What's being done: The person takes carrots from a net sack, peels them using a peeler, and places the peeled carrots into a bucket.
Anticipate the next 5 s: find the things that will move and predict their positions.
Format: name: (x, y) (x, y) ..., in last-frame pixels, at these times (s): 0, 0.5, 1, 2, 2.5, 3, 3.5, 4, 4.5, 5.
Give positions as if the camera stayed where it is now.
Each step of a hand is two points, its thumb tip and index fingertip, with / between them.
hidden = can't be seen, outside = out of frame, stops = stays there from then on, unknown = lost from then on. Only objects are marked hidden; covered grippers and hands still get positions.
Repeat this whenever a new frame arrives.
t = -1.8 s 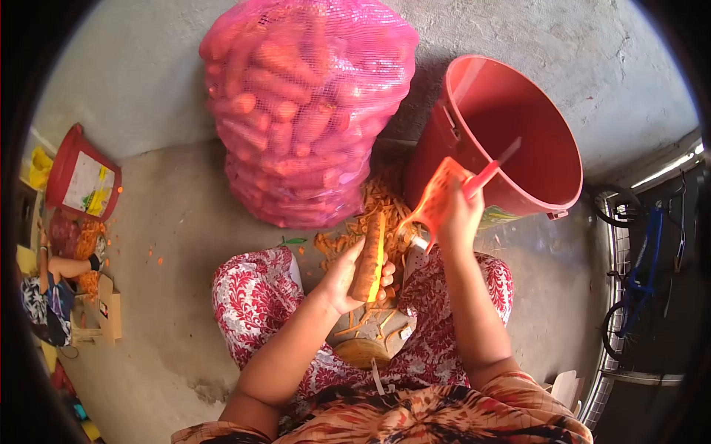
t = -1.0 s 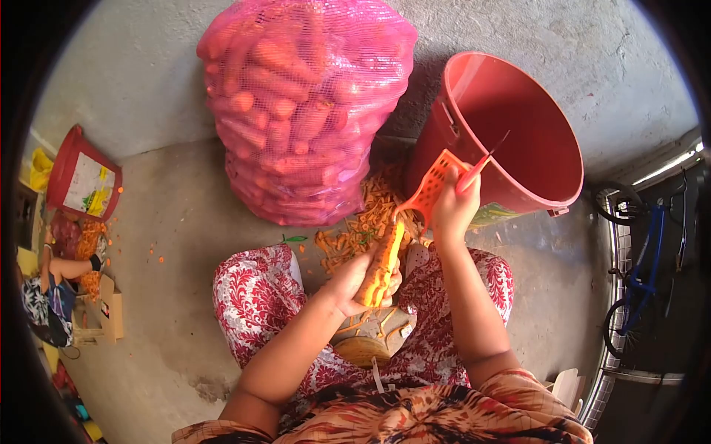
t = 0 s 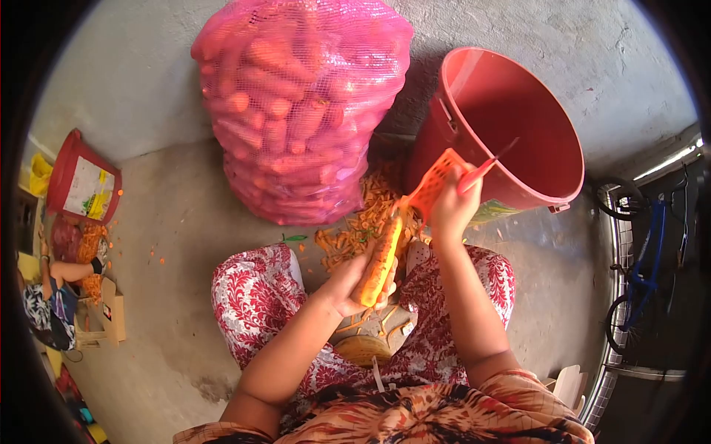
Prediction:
carrot: (380, 260) (369, 270) (383, 264) (389, 265) (370, 250) (368, 256) (385, 265) (362, 238) (385, 261) (364, 237)
orange plastic peeler: (430, 189) (380, 235) (438, 180) (439, 182) (444, 194) (380, 236) (450, 173) (382, 232) (446, 175) (383, 230)
red-handled knife: (487, 166) (431, 194) (493, 159) (502, 160) (518, 172) (434, 190) (506, 161) (439, 191) (510, 157) (442, 193)
left hand: (372, 241)/(397, 264) (362, 228)/(384, 232) (376, 246)/(393, 269) (377, 244)/(399, 267) (361, 233)/(386, 243) (362, 228)/(381, 233) (372, 240)/(394, 265) (355, 224)/(380, 227) (374, 241)/(389, 264) (358, 225)/(380, 223)
right hand: (452, 169)/(456, 169) (394, 206)/(398, 202) (467, 158)/(466, 163) (467, 159)/(467, 162) (475, 168)/(474, 164) (394, 206)/(395, 197) (478, 154)/(479, 155) (397, 203)/(401, 195) (472, 155)/(472, 155) (400, 201)/(405, 193)

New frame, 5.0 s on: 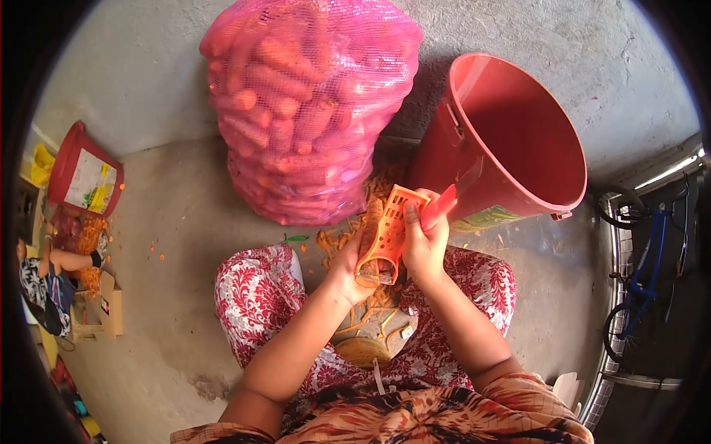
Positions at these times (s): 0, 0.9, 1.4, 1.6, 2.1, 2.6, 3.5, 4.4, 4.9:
carrot: (370, 239) (372, 263) (375, 260) (391, 261) (373, 270) (390, 260) (372, 269) (382, 248) (369, 234)
orange plastic peeler: (390, 232) (388, 235) (390, 231) (448, 191) (393, 229) (471, 180) (403, 222) (453, 184) (436, 201)
red-handled knife: (449, 196) (443, 200) (438, 188) (502, 164) (449, 193) (526, 171) (463, 197) (509, 169) (492, 172)
left hand: (365, 226)/(386, 225) (363, 229)/(387, 234) (364, 222)/(394, 239) (377, 243)/(397, 269) (345, 222)/(394, 243) (357, 227)/(399, 264) (353, 223)/(396, 247) (353, 227)/(388, 237) (379, 242)/(366, 231)
right hand: (407, 203)/(413, 196) (402, 207)/(409, 200) (409, 201)/(412, 200) (479, 166)/(480, 169) (413, 202)/(418, 195) (501, 163)/(498, 167) (422, 197)/(428, 191) (484, 165)/(486, 167) (459, 175)/(457, 174)

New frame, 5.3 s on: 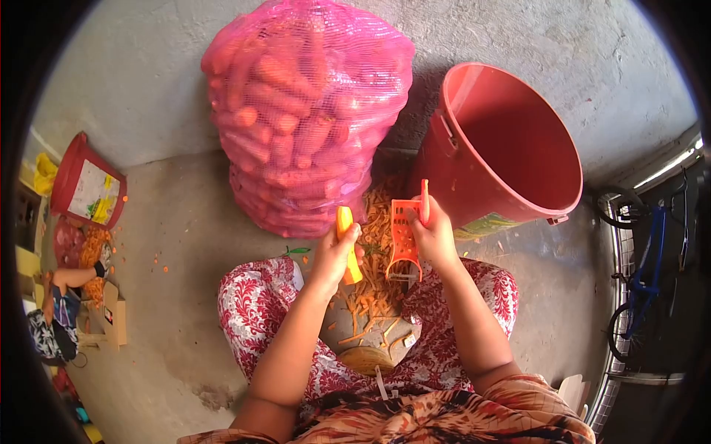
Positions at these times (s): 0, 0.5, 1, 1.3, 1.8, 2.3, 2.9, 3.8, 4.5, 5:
carrot: (348, 244) (363, 240) (352, 236) (354, 242) (344, 236) (347, 232) (346, 236) (349, 228) (385, 258) (387, 244)
orange plastic peeler: (403, 236) (400, 246) (401, 281) (407, 273) (400, 258) (401, 282) (403, 259) (404, 257) (410, 215) (416, 216)
red-handled knife: (424, 194) (400, 198) (373, 242) (382, 222) (391, 221) (367, 253) (390, 215) (395, 220) (447, 195) (474, 188)
left hand: (355, 225)/(359, 229) (354, 230)/(366, 221) (340, 225)/(356, 224) (345, 231)/(358, 222) (334, 227)/(351, 227) (336, 228)/(352, 227) (339, 230)/(351, 232) (341, 223)/(346, 216) (393, 281)/(392, 245) (391, 275)/(385, 231)
right hand: (409, 211)/(414, 208) (401, 225)/(406, 219) (395, 262)/(395, 253) (405, 243)/(412, 235) (403, 242)/(405, 233) (394, 266)/(397, 255) (405, 236)/(412, 227) (406, 236)/(409, 228) (434, 192)/(439, 190) (438, 193)/(438, 189)

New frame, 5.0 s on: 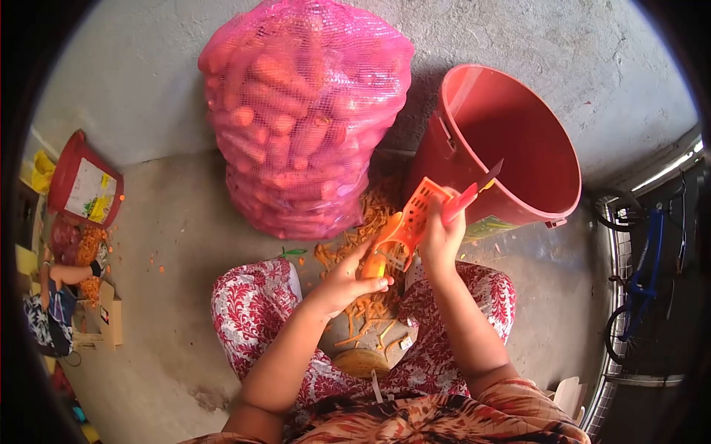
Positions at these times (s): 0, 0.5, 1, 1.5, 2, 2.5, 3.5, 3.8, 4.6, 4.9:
carrot: (381, 249) (387, 256) (372, 258) (344, 231) (349, 225) (347, 228) (300, 223) (297, 227) (316, 236) (320, 227)
orange plastic peeler: (411, 221) (432, 209) (417, 225) (391, 274) (390, 282) (386, 282) (376, 284) (357, 283) (353, 303) (368, 304)
red-handled knife: (471, 192) (483, 186) (455, 187) (372, 230) (376, 237) (371, 239) (364, 243) (377, 246) (347, 261) (344, 264)
left hand: (385, 280)/(379, 235) (390, 285)/(385, 241) (370, 261)/(359, 237) (348, 232)/(338, 218) (355, 234)/(345, 215) (348, 234)/(338, 215) (268, 211)/(286, 210) (284, 223)/(282, 225) (296, 243)/(292, 236) (299, 212)/(312, 220)
right hand: (434, 197)/(435, 193) (455, 190)/(458, 191) (428, 204)/(430, 204) (391, 252)/(394, 244) (386, 264)/(381, 255) (380, 263)/(377, 256) (369, 264)/(370, 261) (357, 259)/(357, 257) (343, 284)/(345, 290) (360, 285)/(359, 282)

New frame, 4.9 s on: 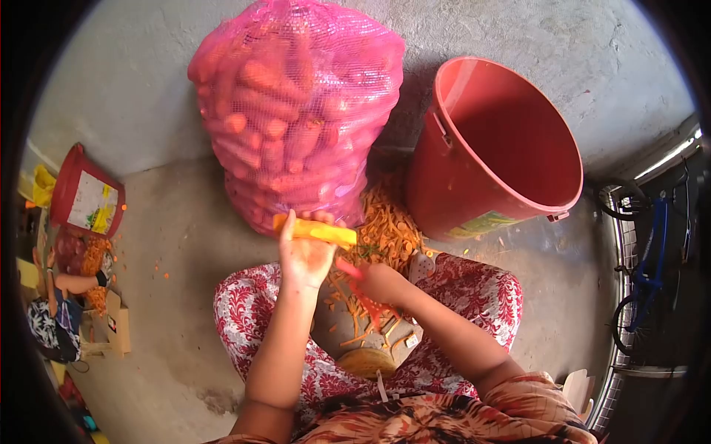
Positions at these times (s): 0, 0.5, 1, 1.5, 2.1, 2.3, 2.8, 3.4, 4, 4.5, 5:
carrot: (314, 230) (413, 208) hidden hidden hidden hidden hidden hidden hidden hidden hidden
orange plastic peeler: (369, 304) (387, 337) (391, 335) (392, 329) (397, 330) (398, 329) (397, 327) (393, 321) (397, 277) (406, 293) (387, 319)
red-handled knife: (343, 265) (346, 318) (346, 316) (344, 308) (345, 306) (345, 304) (344, 301) (341, 294) (384, 232) (495, 238) (444, 259)
carrot: hidden hidden hidden hidden hidden hidden hidden outside (320, 294) (372, 296) (374, 339)
left hand: (293, 216)/(306, 223) (406, 171)/(424, 185) (448, 182)/(436, 182) (297, 11)/(299, 10) (342, 54)/(340, 48) (341, 60)/(332, 57) (346, 59)/(339, 56) outside (303, 266)/(325, 268) (372, 273)/(400, 282) (373, 286)/(401, 291)
right hand: (359, 286)/(359, 282) (373, 323)/(372, 323) (373, 320)/(370, 318) (372, 312)/(368, 308) (371, 311)/(369, 307) (371, 310)/(370, 305) (373, 310)/(369, 299) (367, 301)/(366, 296) (394, 253)/(396, 245) (439, 252)/(438, 244) (414, 275)/(415, 270)

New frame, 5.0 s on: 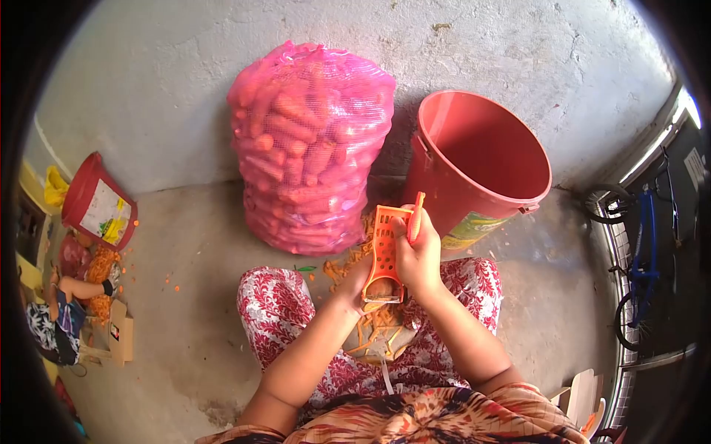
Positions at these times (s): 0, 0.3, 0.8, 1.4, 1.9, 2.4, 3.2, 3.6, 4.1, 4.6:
orange plastic peeler: (386, 252) (458, 186) (378, 271) (392, 256) (390, 265) (390, 265) (429, 217) (387, 271) (437, 216) (394, 266)
red-handled knife: (418, 208) (504, 164) (417, 226) (436, 207) (426, 224) (431, 220) (473, 187) (425, 229) (479, 190) (431, 222)
carrot: (378, 284) (373, 283) (373, 301) (369, 279) (376, 286) (372, 284) (381, 291) (378, 300) (384, 294) (381, 294)
left hand: (375, 241)/(396, 247) (371, 260)/(389, 276) (376, 256)/(392, 253) (367, 262)/(385, 264) (374, 263)/(395, 266) (371, 265)/(389, 267) (370, 271)/(389, 278) (373, 265)/(390, 264) (377, 272)/(398, 281) (375, 261)/(394, 266)
right hand: (400, 218)/(401, 217) (483, 166)/(481, 168) (388, 242)/(392, 236) (403, 224)/(406, 216) (405, 238)/(408, 232) (400, 238)/(403, 230) (446, 195)/(448, 197) (396, 244)/(398, 237) (455, 195)/(454, 196) (407, 239)/(408, 235)

